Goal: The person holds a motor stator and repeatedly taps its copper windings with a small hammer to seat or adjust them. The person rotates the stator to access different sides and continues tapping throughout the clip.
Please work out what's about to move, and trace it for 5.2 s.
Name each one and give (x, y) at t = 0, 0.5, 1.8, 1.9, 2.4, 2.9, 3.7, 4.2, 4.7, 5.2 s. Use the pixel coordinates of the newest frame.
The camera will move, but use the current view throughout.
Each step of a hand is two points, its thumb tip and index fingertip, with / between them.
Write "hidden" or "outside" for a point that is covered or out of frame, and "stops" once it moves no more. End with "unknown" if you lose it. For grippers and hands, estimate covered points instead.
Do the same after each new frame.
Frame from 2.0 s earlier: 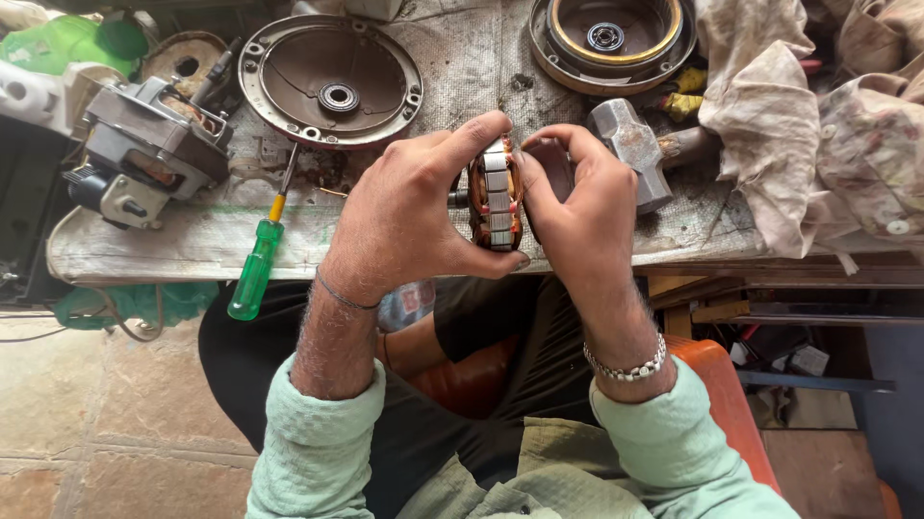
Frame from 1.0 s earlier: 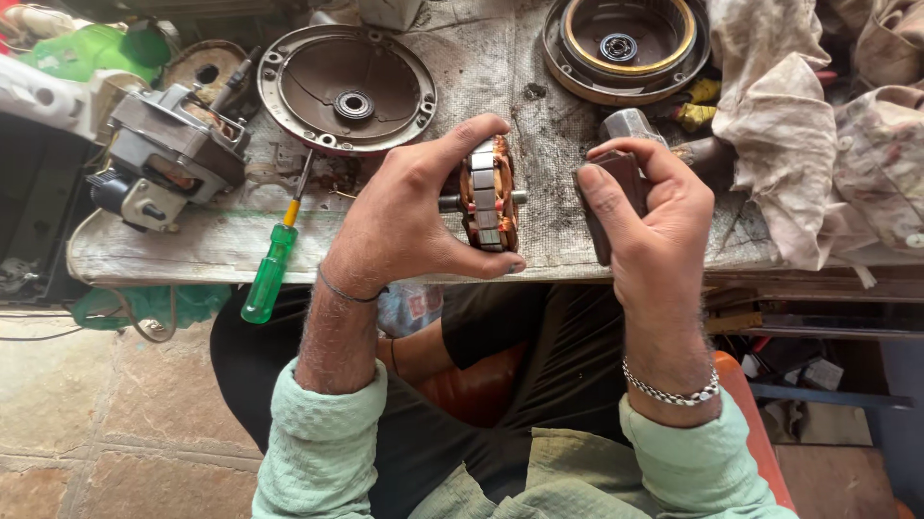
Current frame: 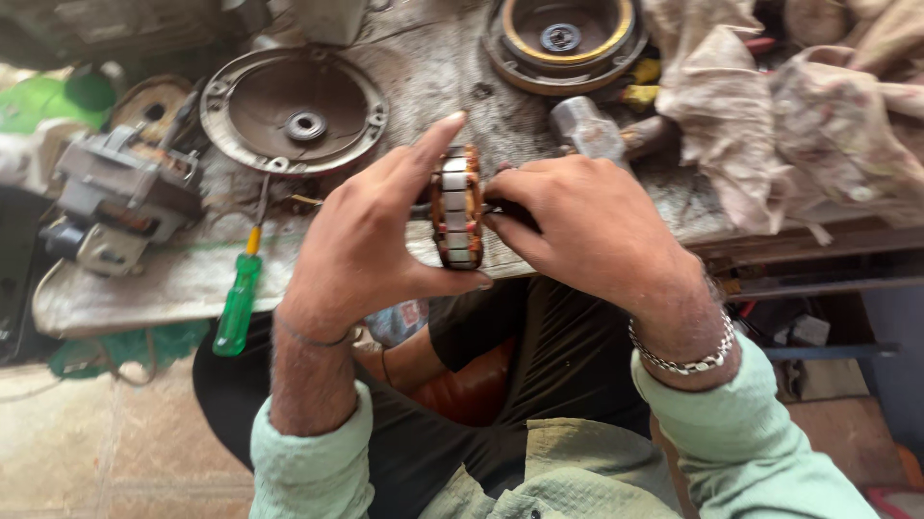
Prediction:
copper-wound motor stator: (458, 208) (439, 211) (445, 212) (454, 213) (458, 209) (468, 210) (478, 209) (487, 206) (493, 203) (495, 204)
folded brown sandpaper: (517, 213) (506, 200) (531, 212) (534, 210) (520, 209) (524, 214) (527, 200) (530, 196) (539, 194) (544, 193)
left hand: (482, 282)/(458, 107) (460, 286)/(440, 130) (491, 267)/(432, 134) (503, 284)/(433, 134) (503, 292)/(435, 125) (499, 272)/(438, 124) (495, 269)/(455, 126) (498, 266)/(459, 123) (500, 270)/(466, 125) (502, 268)/(468, 125)
right hand: (495, 223)/(496, 197) (479, 197)/(480, 147) (512, 201)/(523, 147) (513, 202)/(523, 147) (500, 200)/(509, 152) (494, 195)/(485, 170) (503, 181)/(498, 167) (506, 182)/(503, 164) (509, 176)/(505, 162) (511, 163)/(503, 165)

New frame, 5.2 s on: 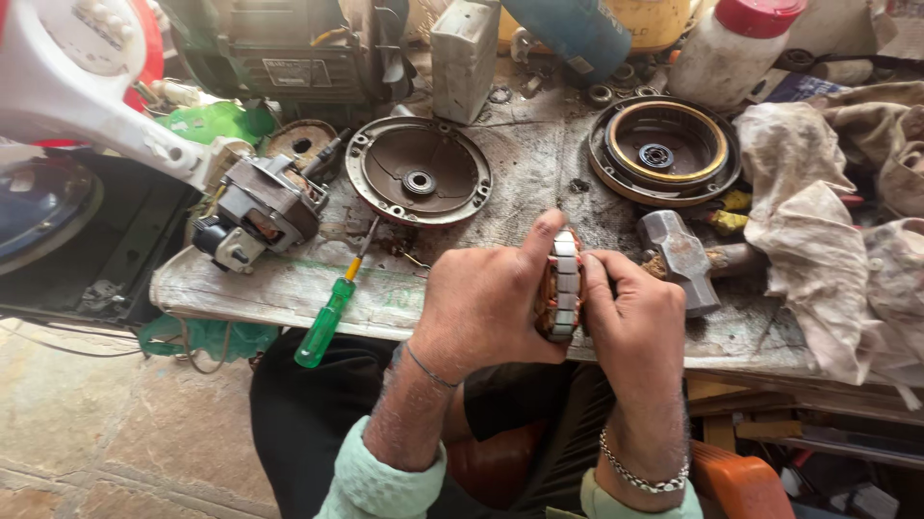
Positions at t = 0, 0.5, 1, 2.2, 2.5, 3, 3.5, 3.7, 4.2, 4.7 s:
right hand: (585, 251)/(575, 251) (589, 256)/(578, 247) (579, 266)/(573, 253) (580, 271)/(577, 255) (577, 274)/(575, 259) (581, 267)/(576, 250) (585, 257)/(581, 244) (593, 251)/(587, 239) (587, 257)/(585, 244) (586, 261)/(583, 249)

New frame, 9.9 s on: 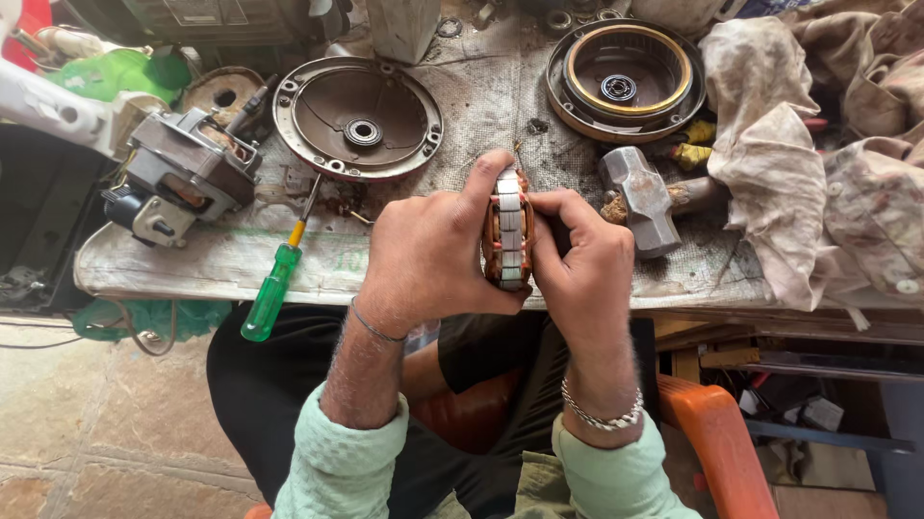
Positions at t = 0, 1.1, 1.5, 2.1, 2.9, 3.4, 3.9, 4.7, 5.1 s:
copper-wound motor stator: (508, 229) (512, 233) (514, 239) (519, 230) (533, 235) (522, 231) (527, 234) (538, 240) (517, 229)
folded brown sandpaper: (557, 235) (563, 240) (566, 246) (577, 238) (585, 233) (578, 239) (583, 241) (598, 245) (572, 237)
left hand: (512, 297)/(500, 150) (523, 301)/(500, 162) (529, 303)/(506, 155) (533, 298)/(499, 158) (535, 294)/(529, 146) (530, 289)/(515, 145) (530, 286)/(521, 147) (537, 294)/(534, 151) (533, 295)/(499, 145)
right hand: (535, 214)/(532, 194) (537, 220)/(533, 204) (537, 225)/(533, 213) (545, 214)/(541, 198) (553, 212)/(551, 196) (546, 218)/(544, 203) (552, 219)/(551, 202) (563, 225)/(561, 209) (542, 216)/(542, 198)

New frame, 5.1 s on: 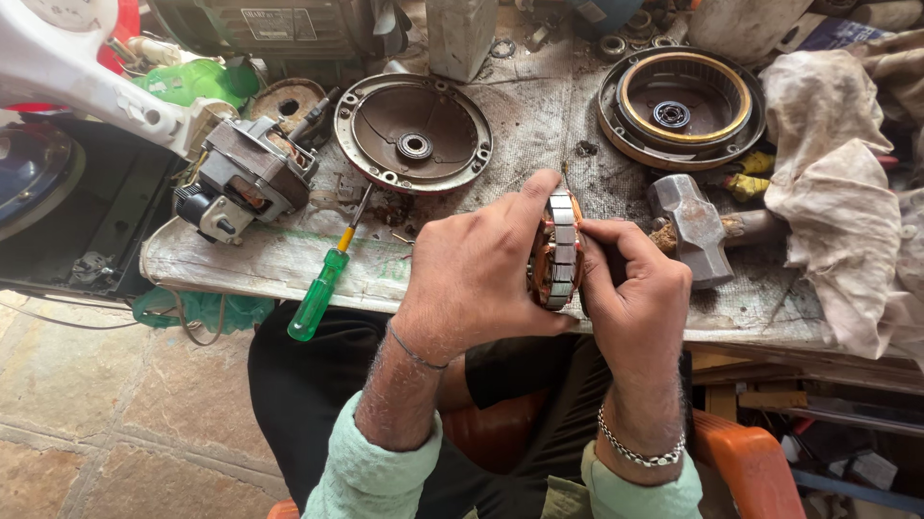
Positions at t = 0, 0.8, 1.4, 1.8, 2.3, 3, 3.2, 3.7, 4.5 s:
left hand: (568, 317)/(546, 165) (573, 316)/(551, 154) (560, 314)/(554, 172) (560, 311)/(557, 173) (561, 314)/(562, 176) (558, 312)/(553, 173) stops

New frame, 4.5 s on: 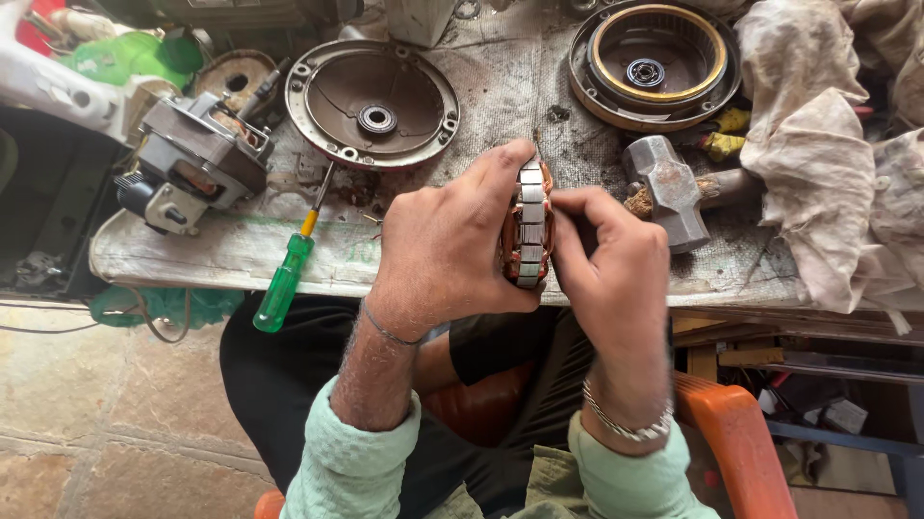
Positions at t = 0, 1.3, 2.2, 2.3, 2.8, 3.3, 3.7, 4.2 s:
left hand: (532, 288)/(525, 138) (525, 284)/(514, 138) (531, 289)/(520, 134) (528, 292)/(523, 139) (529, 295)/(521, 139) (528, 292)/(519, 137) (533, 290)/(521, 138) (538, 305)/(510, 140)
right hand: (553, 211)/(548, 194) (552, 191)/(551, 182) (553, 229)/(562, 210) (547, 232)/(561, 212) (548, 234)/(556, 214) (544, 240)/(547, 207) (548, 240)/(550, 209) (548, 222)/(551, 198)

